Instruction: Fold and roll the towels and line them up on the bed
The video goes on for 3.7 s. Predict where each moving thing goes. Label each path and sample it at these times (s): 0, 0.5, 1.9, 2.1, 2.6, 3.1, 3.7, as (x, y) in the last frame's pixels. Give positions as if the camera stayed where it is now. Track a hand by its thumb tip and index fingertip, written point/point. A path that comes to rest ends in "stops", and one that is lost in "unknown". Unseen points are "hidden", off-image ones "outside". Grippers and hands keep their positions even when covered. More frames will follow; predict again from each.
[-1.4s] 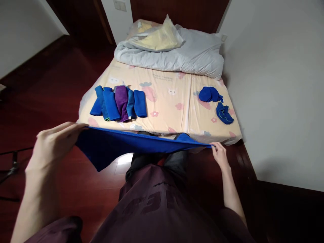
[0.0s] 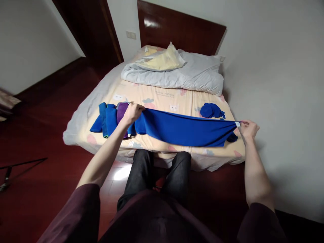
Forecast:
blue towel: (185, 130) (184, 121) (181, 134) (182, 133) (181, 134) (180, 134) (175, 139)
left hand: (143, 109)/(145, 111) (147, 126)/(150, 125) (140, 134)/(140, 133) (146, 130)/(146, 130) (152, 118)/(152, 118) (155, 119)/(155, 117) unknown
right hand: (241, 124)/(239, 122) (225, 131)/(224, 128) (217, 154)/(214, 150) (217, 154)/(214, 151) (216, 153)/(216, 152) (220, 147)/(218, 145) (211, 124)/(211, 124)

